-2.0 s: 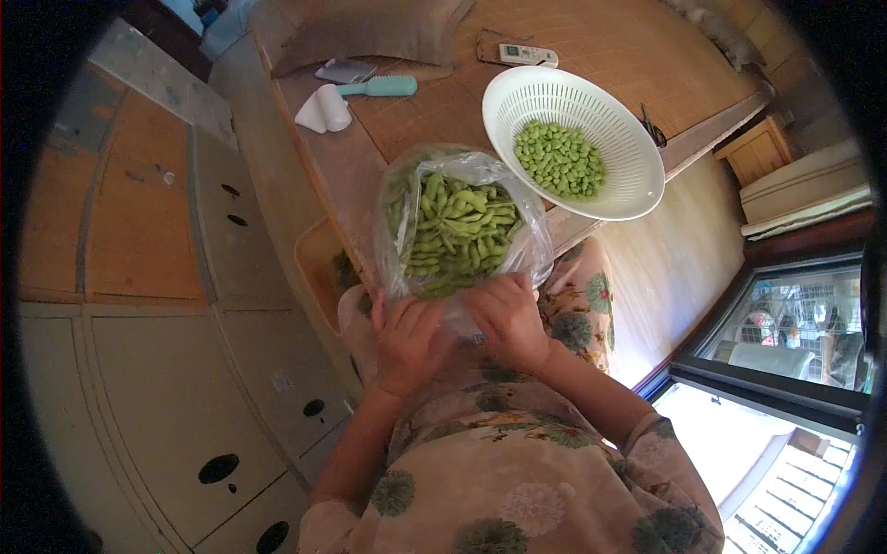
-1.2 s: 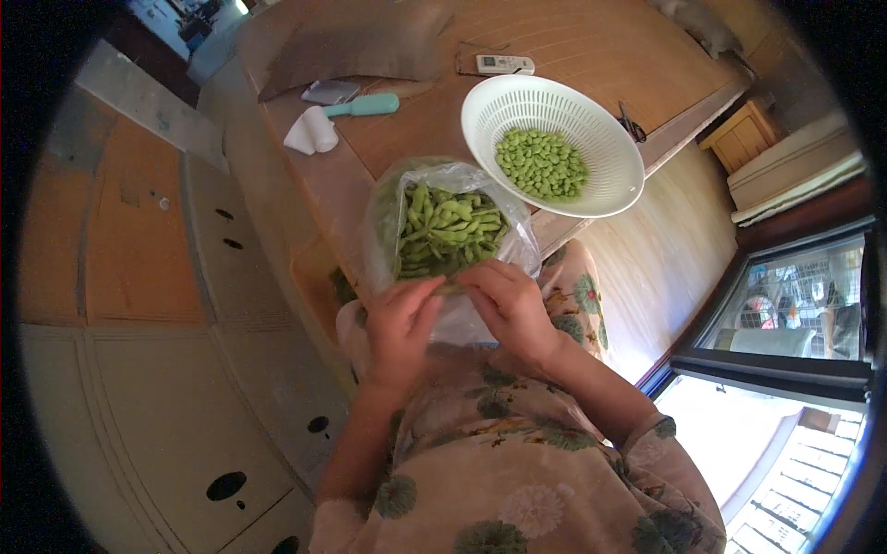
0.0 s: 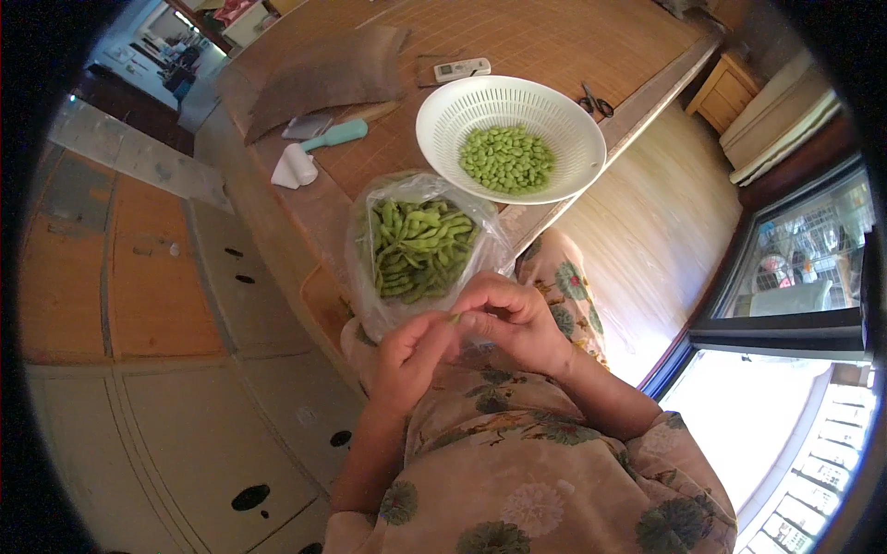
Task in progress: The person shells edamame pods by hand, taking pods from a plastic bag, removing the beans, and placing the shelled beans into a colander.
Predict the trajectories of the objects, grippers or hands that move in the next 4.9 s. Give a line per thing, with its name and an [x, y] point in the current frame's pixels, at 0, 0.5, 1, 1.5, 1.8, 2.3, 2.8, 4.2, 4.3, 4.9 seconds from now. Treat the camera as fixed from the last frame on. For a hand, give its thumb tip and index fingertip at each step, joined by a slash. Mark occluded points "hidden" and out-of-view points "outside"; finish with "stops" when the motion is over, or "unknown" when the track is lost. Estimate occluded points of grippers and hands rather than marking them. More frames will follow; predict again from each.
left hand: [446, 328]/[459, 323] [451, 334]/[446, 321] [455, 333]/[449, 327] [450, 328]/[462, 326] [451, 328]/[458, 331] [431, 314]/[455, 332] [434, 313]/[443, 337] [446, 322]/[444, 336] [447, 323]/[446, 336] [453, 332]/[469, 329]
right hand: [466, 324]/[455, 316] [468, 325]/[463, 317] [470, 330]/[466, 321] [468, 326]/[464, 324] [465, 324]/[466, 322] [462, 329]/[463, 323] [467, 336]/[471, 332] [472, 331]/[461, 313] [471, 332]/[460, 314] [534, 173]/[528, 160]

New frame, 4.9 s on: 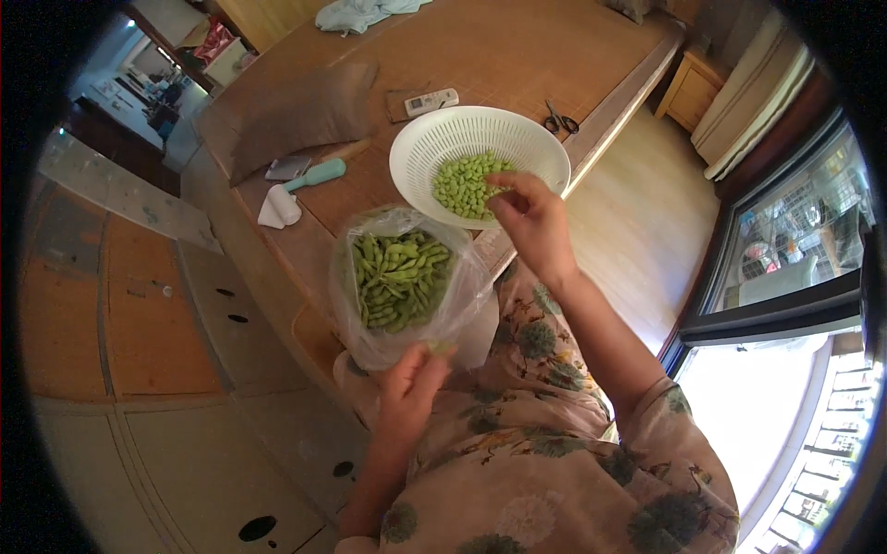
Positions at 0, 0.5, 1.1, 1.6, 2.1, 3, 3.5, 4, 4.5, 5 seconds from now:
green edamame pod: [439, 346] [434, 342] [447, 339] [442, 341] [441, 340] [417, 335] [301, 351] hidden hidden hidden
left hand: [435, 356]/[451, 352] [440, 360]/[440, 347] [442, 356]/[435, 342] [438, 354]/[440, 349] [432, 352]/[444, 344] [424, 357]/[429, 354] [307, 365]/[305, 358] [376, 336]/[373, 324] [416, 328]/[415, 317] [410, 327]/[407, 320]
right hand: [497, 199]/[490, 186] [450, 345]/[443, 339] [455, 349]/[454, 338] [454, 347]/[446, 343] [456, 338]/[446, 338] [461, 287]/[460, 278] [487, 275]/[479, 261] [480, 324]/[477, 321] [484, 336]/[481, 333] [477, 338]/[474, 335]

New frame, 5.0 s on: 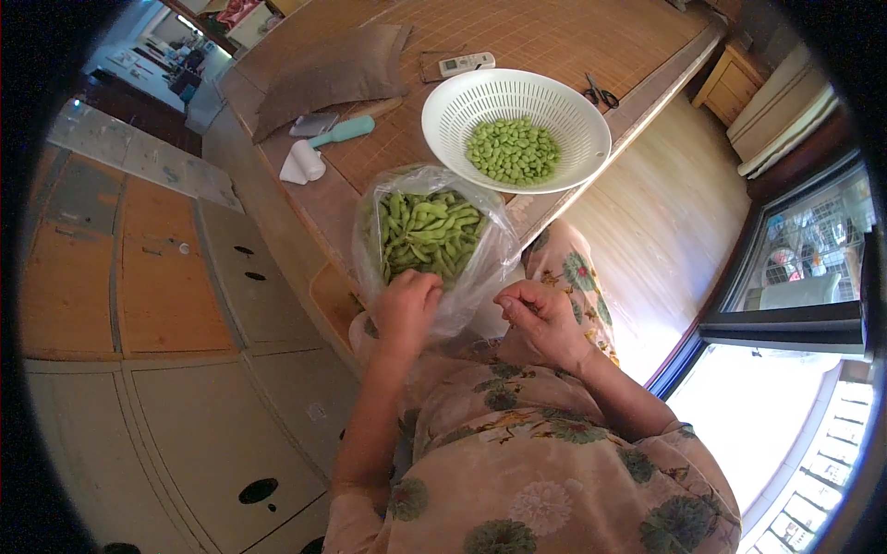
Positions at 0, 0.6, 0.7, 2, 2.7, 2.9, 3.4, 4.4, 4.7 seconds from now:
left hand: [435, 289]/[433, 282] [440, 289]/[437, 276] [436, 287]/[433, 274] [471, 328]/[473, 304] [467, 329]/[472, 307] [467, 330]/[472, 308] [459, 326]/[467, 307] [457, 316]/[464, 312] [455, 316]/[461, 319]
right hand: [505, 307]/[502, 303] [504, 307]/[501, 303] [503, 307]/[500, 302] [490, 319]/[483, 309] [489, 325]/[477, 328] [488, 324]/[478, 328] [485, 322]/[479, 325] [474, 329]/[477, 309] [475, 330]/[478, 309]

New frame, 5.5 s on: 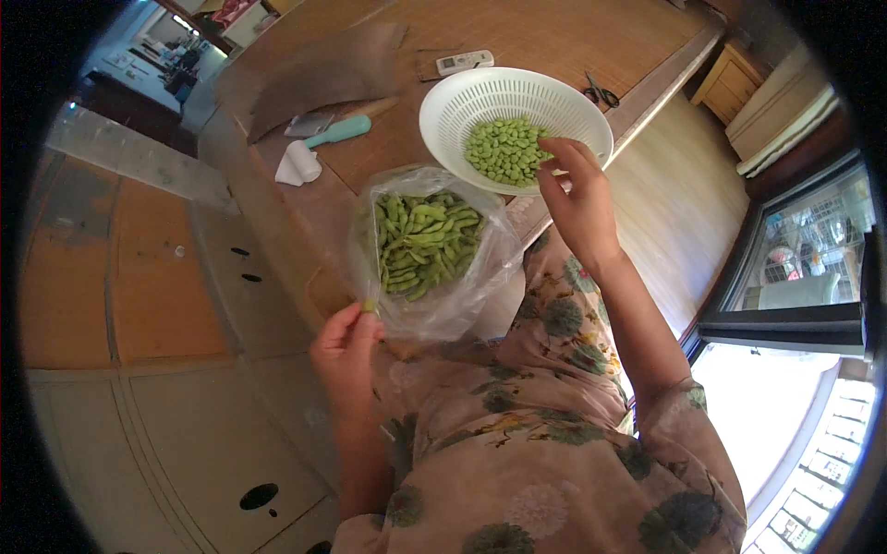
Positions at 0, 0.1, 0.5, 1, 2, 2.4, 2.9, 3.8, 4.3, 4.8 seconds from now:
green edamame pod: [369, 305] [334, 308] hidden hidden hidden hidden hidden hidden hidden hidden
green edamame pod: hidden hidden hidden hidden [459, 314] [464, 297] [472, 318] stops
left hand: [368, 318]/[366, 306] [334, 319]/[331, 308] [317, 320]/[313, 313] [416, 300]/[412, 289] [441, 319]/[442, 306] [460, 316]/[474, 307] [467, 334]/[464, 317] [465, 330]/[464, 314] [466, 331]/[461, 322] [463, 323]/[466, 326]
right hand: [543, 175]/[541, 149] [540, 194]/[535, 171] [524, 259]/[516, 247] [495, 305]/[489, 296] [486, 321]/[476, 309] [487, 326]/[485, 316] [489, 310]/[477, 300] [482, 322]/[473, 314] stops

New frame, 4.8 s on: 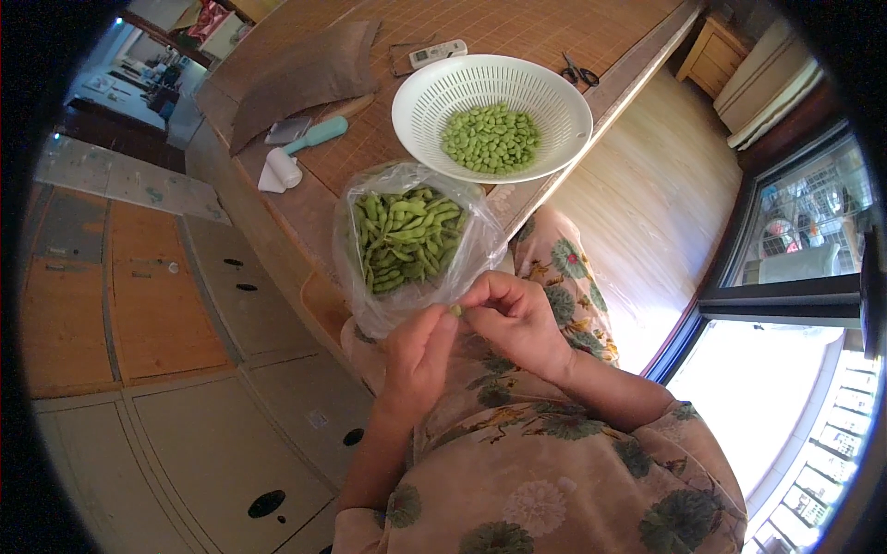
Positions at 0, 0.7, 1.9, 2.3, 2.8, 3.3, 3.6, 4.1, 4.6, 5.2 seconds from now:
green edamame pod: [455, 309] [457, 315] [448, 315] [441, 313] [419, 302] [311, 315] hidden hidden hidden hidden
left hand: [447, 319]/[451, 321] [440, 316]/[454, 337] [440, 322]/[448, 333] [439, 318]/[447, 329] [414, 316]/[424, 312] [315, 327]/[309, 323] [324, 313]/[321, 308] [407, 289]/[402, 271] [406, 277]/[398, 266] [437, 323]/[435, 306]
right hand: [467, 315]/[461, 308] [459, 335]/[449, 315] [457, 335]/[446, 304] [457, 331]/[444, 303] [507, 161]/[500, 140] [519, 215]/[505, 203] [510, 273]/[498, 264] [480, 318]/[478, 311] [487, 314]/[480, 306] [464, 312]/[450, 305]

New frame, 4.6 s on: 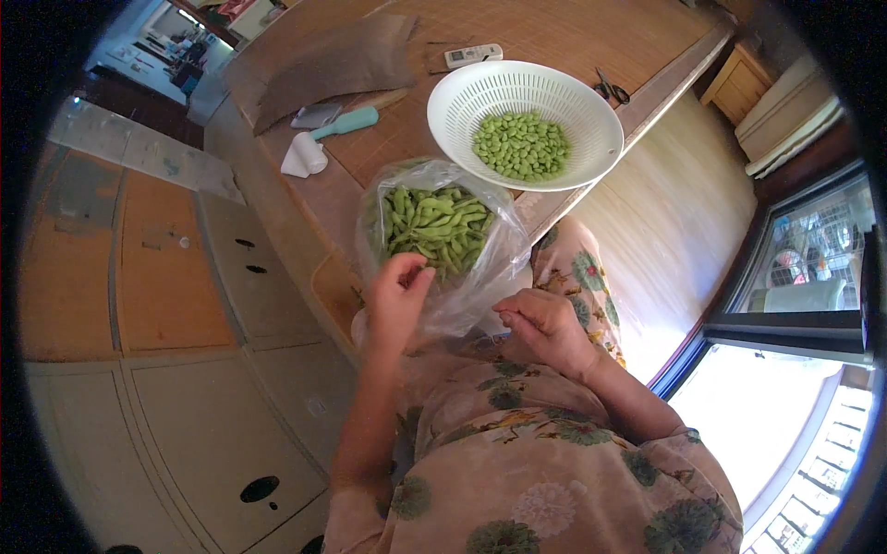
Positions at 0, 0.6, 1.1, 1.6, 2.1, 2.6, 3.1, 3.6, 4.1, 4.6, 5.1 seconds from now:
left hand: [429, 272]/[422, 261] [460, 321]/[459, 304] [462, 315]/[465, 306] [475, 326]/[471, 305] [473, 325]/[470, 306] [476, 327]/[473, 311] [484, 329]/[479, 316] [486, 324]/[480, 328] [493, 328]/[483, 319] [482, 320]/[481, 313] [477, 307]/[482, 311]
right hand: [509, 317]/[501, 309] [490, 312]/[475, 304] [493, 315]/[483, 305] [495, 320]/[484, 311] [492, 317]/[485, 312] [492, 315]/[495, 319] [497, 322]/[503, 321] stops

